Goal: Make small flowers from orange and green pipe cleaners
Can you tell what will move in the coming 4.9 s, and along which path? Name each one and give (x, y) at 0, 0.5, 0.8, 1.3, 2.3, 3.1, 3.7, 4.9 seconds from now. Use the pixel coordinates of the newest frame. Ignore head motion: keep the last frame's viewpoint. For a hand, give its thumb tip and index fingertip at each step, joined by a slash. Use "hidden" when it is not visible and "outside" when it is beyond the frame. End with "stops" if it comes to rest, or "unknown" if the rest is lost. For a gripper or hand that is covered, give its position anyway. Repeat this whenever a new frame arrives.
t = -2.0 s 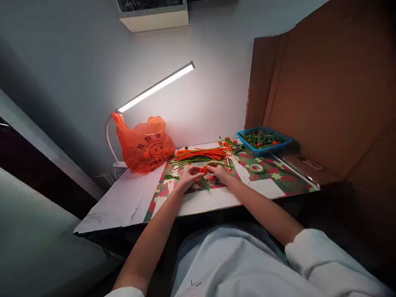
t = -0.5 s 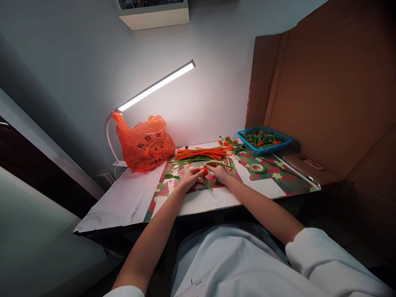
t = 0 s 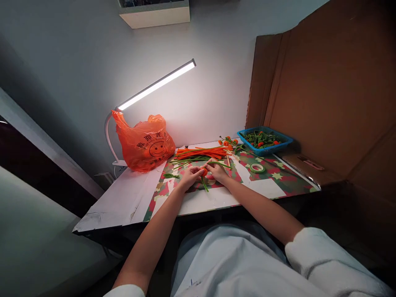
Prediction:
left hand: (206, 170)/(204, 172) (206, 170)/(204, 173) (206, 171)/(204, 174) (206, 173)/(206, 170) (208, 174)/(205, 168) (205, 172)/(200, 172) (201, 168)/(203, 162) (200, 164)/(200, 169)
right hand: (204, 165)/(206, 166) (205, 163)/(207, 166) (204, 163)/(207, 165) (204, 163)/(207, 166) (206, 160)/(209, 163) (206, 163)/(207, 165) (204, 167)/(204, 166) (197, 174)/(197, 169)

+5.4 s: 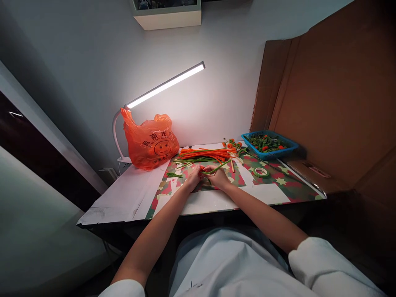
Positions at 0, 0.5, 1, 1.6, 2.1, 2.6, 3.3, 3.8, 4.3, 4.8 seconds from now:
left hand: (201, 164)/(204, 170) (203, 166)/(205, 172) (204, 167)/(206, 171) (205, 169)/(207, 166) (206, 170)/(206, 167) (208, 171)/(209, 169) (206, 167)/(205, 174) (207, 171)/(209, 171) (200, 163)/(201, 163) (205, 169)/(202, 163)
right hand: (200, 174)/(201, 172) (201, 175)/(206, 175) (204, 171)/(204, 175) (205, 169)/(205, 172) (206, 169)/(206, 172) (205, 167)/(210, 173) (205, 171)/(205, 176) (203, 166)/(208, 172) (204, 165)/(205, 170) (207, 166)/(205, 167)

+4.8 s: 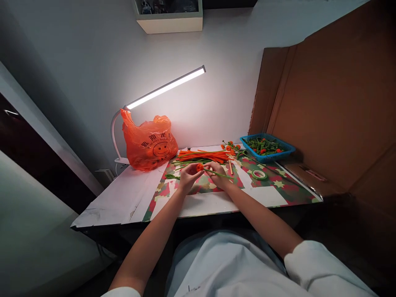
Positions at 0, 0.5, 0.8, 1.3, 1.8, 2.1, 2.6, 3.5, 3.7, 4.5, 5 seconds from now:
left hand: (204, 171)/(201, 165) (201, 169)/(199, 162) (203, 168)/(203, 165) (206, 172)/(205, 167) (208, 175)/(208, 175) (208, 173)/(205, 175) (204, 169)/(203, 173) (204, 169)/(203, 172) (204, 169)/(203, 171) stops

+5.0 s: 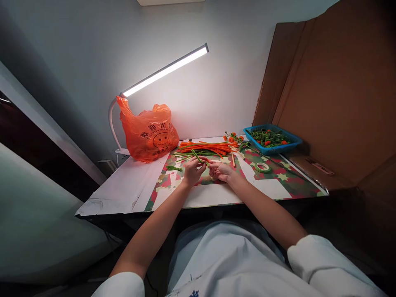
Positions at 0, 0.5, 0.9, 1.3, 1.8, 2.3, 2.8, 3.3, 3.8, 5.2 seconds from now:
right hand: (204, 162)/(208, 163) (207, 163)/(204, 164) (206, 163)/(205, 165) (205, 158)/(207, 164) (208, 160)/(208, 159) (205, 163)/(206, 164) (207, 160)/(210, 162) (209, 162)/(210, 163) (208, 169)/(208, 171) (211, 163)/(208, 165)

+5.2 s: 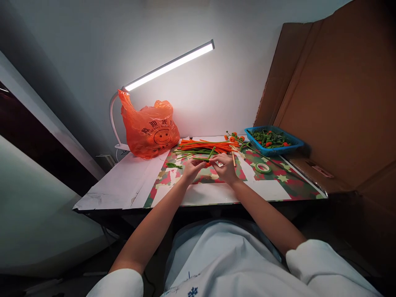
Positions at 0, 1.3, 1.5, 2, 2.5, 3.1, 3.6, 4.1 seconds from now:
left hand: (207, 162)/(208, 161) (206, 160)/(206, 157) (208, 161)/(206, 157) (208, 161)/(204, 161) (198, 154)/(201, 161) (205, 162)/(204, 166) (206, 160)/(203, 163) (207, 163)/(203, 166)

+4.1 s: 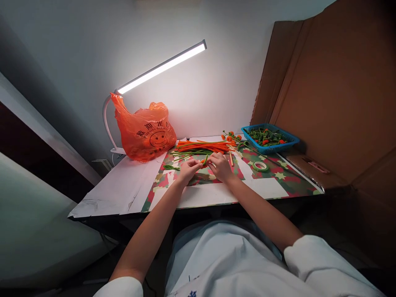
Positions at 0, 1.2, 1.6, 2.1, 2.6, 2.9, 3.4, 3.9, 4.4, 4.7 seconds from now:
left hand: (205, 164)/(201, 167) (209, 167)/(206, 169) (208, 164)/(205, 167) (203, 161)/(200, 162) (202, 160)/(199, 163) (203, 160)/(199, 158) (204, 161)/(200, 161) (205, 161)/(204, 165) stops

